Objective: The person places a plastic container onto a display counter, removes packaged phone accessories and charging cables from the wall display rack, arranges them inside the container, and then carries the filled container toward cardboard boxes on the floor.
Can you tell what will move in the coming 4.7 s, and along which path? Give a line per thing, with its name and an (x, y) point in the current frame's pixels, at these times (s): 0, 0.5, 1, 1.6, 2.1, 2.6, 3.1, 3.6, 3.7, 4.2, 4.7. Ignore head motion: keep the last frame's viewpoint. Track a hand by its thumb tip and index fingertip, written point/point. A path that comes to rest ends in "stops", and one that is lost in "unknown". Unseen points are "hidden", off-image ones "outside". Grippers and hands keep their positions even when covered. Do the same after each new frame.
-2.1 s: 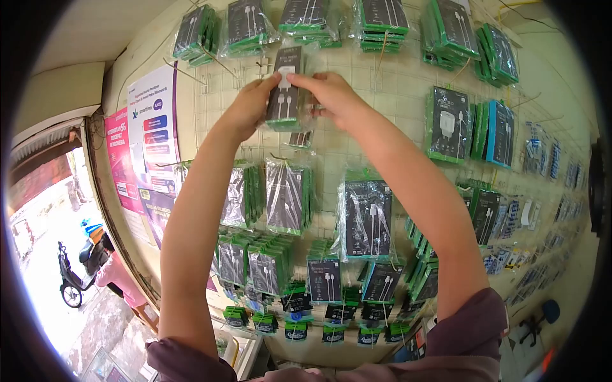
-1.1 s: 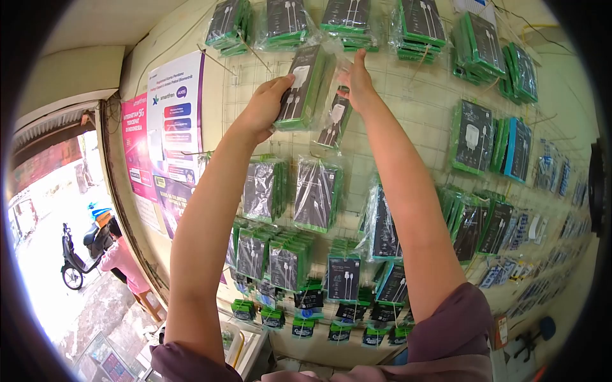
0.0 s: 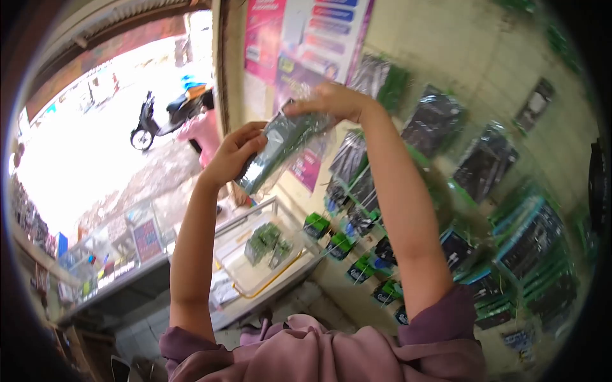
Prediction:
bunch of narrow black-green charger boxes: (285, 145) (256, 250) (269, 257) (273, 250) stops
single narrow black charger box: (535, 105) (535, 105) (535, 105) (535, 105) (535, 105) (535, 105) (537, 106) (553, 93) (556, 88) (535, 59) (266, 165)
left hand: (264, 140)/(272, 129) (252, 259)/(246, 263) (268, 261)/(267, 264) (266, 259)/(263, 261) (271, 257)/(271, 255) (525, 165)/(529, 154) (538, 108)/(524, 105) (554, 93)/(548, 99) (557, 88)/(552, 94) (532, 56)/(523, 51) (252, 176)/(253, 162)
right hand: (290, 120)/(296, 115) (258, 252)/(260, 240) (270, 261)/(269, 249) (279, 255)/(279, 248) (312, 274)/(312, 264) (561, 181)/(560, 171) (541, 110)/(544, 116) (562, 100)/(566, 93) (569, 96)/(575, 93) unknown

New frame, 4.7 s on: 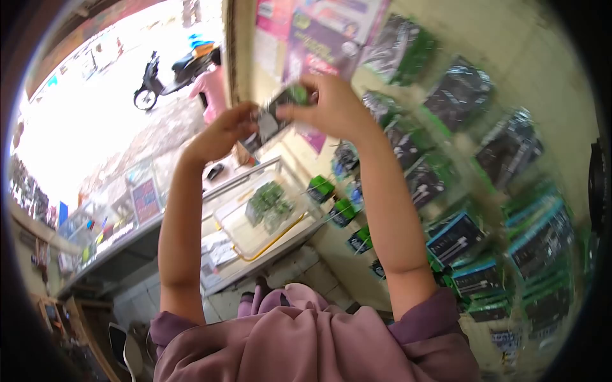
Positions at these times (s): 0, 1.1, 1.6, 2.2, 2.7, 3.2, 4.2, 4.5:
single narrow black charger box: (274, 117) (273, 222) hidden hidden hidden hidden hidden hidden
left hand: (258, 129)/(261, 113) (264, 226)/(262, 228) (373, 246)/(379, 242) unknown
right hand: (285, 111)/(300, 97) (283, 229)/(282, 221) (382, 282)/(383, 266) unknown

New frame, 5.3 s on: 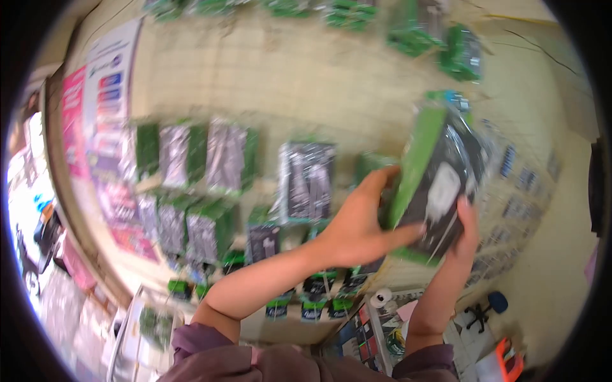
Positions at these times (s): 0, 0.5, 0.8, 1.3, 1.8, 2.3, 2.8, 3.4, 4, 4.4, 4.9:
bunch of wide black-green charger boxes: (440, 183) (124, 309) (111, 320) (128, 335) (136, 335) (131, 314) stops
bunch of cable boxes with blue-edged front box: (455, 103) (455, 103) (455, 103) (455, 103) (455, 103) (455, 103) (455, 103) (457, 120) (467, 116) (491, 115) (477, 118)
left hand: (413, 228)/(390, 167) (163, 339)/(152, 304) (133, 341)/(118, 328) (147, 344)/(142, 347) (160, 348)/(153, 354) (167, 339)/(155, 339) (299, 314)/(304, 312) (462, 129)/(447, 119) (468, 122)/(450, 125) (496, 126)/(483, 128) (473, 128)/(467, 128)
right hand: (456, 202)/(453, 180) (174, 304)/(167, 250) (133, 321)/(130, 305) (155, 356)/(152, 341) (168, 358)/(173, 355) (197, 340)/(199, 336) (298, 323)/(297, 317) (475, 138)/(475, 140) (483, 119)/(476, 121) (511, 122)/(504, 122) (492, 131)/(485, 129)

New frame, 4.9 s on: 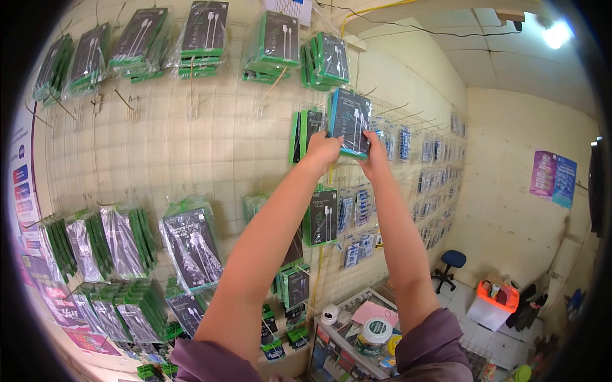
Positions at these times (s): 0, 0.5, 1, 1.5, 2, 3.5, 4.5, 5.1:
bunch of cable boxes with blue-edged front box: (350, 122) (352, 117) (368, 101) (333, 216) outside hidden hidden hidden
left hand: (342, 137)/(338, 139) (349, 125)/(325, 126) (363, 108)/(351, 109) (287, 246)/(275, 207) unknown
right hand: (366, 131)/(359, 131) (370, 123)/(360, 128) (398, 99)/(373, 103) (408, 195)/(395, 177) outside/(119, 373) outside (347, 178)/(347, 176) (317, 152)/(327, 152)

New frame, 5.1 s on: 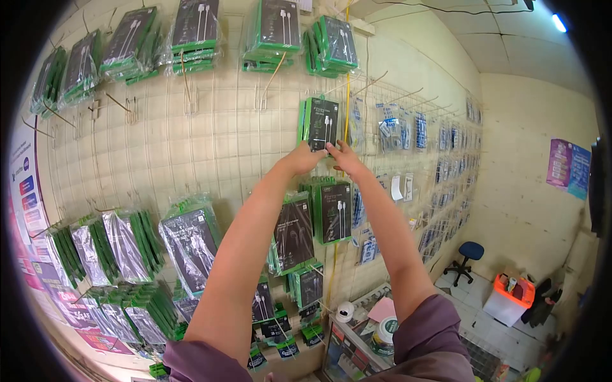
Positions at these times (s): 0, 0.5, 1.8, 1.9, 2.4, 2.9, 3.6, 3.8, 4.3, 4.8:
bunch of black-green charging cable boxes: (320, 124) (320, 125) (383, 100) (381, 104) (364, 114) (332, 143) (159, 189) (157, 196) (129, 256) (99, 381)
left hand: (327, 152)/(312, 149) (312, 146)/(292, 146) (389, 123)/(359, 119) (388, 126)/(354, 119) (362, 125)/(326, 115) (318, 158)/(297, 135) (136, 206)/(131, 184) (137, 213)/(131, 191) (109, 281)/(103, 248) unknown
right hand: (326, 143)/(338, 143) (322, 138)/(326, 142) (407, 111)/(398, 112) (406, 117)/(396, 118) (388, 114)/(371, 110) (330, 116)/(308, 116) (324, 83)/(320, 86) (327, 83)/(321, 87) (257, 131)/(265, 109) (95, 373)/(78, 346)

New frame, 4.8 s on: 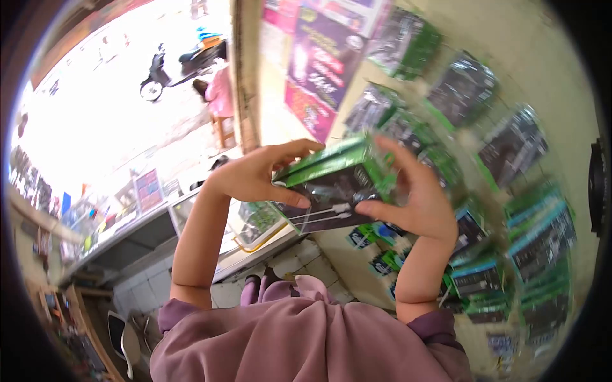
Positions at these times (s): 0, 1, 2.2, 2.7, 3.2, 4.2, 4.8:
bunch of black-green charging cable boxes: (330, 186) (233, 208) hidden hidden hidden (230, 207) (230, 207)
bunch of plastic-wrapped earphone packs: (512, 148) (512, 148) (512, 148) (512, 148) (527, 154) (247, 198) (241, 207)
left hand: (308, 204)/(324, 150) (234, 206)/(229, 214) (336, 191)/(339, 185) (503, 147)/(496, 120) (528, 151)/(514, 135) (256, 212)/(236, 201) (245, 230)/(239, 220)
right hand: (366, 197)/(380, 142) (232, 215)/(241, 211) (389, 231)/(391, 224) (523, 174)/(542, 178) (539, 172)/(553, 173) (260, 197)/(263, 194) (244, 218)/(250, 207)

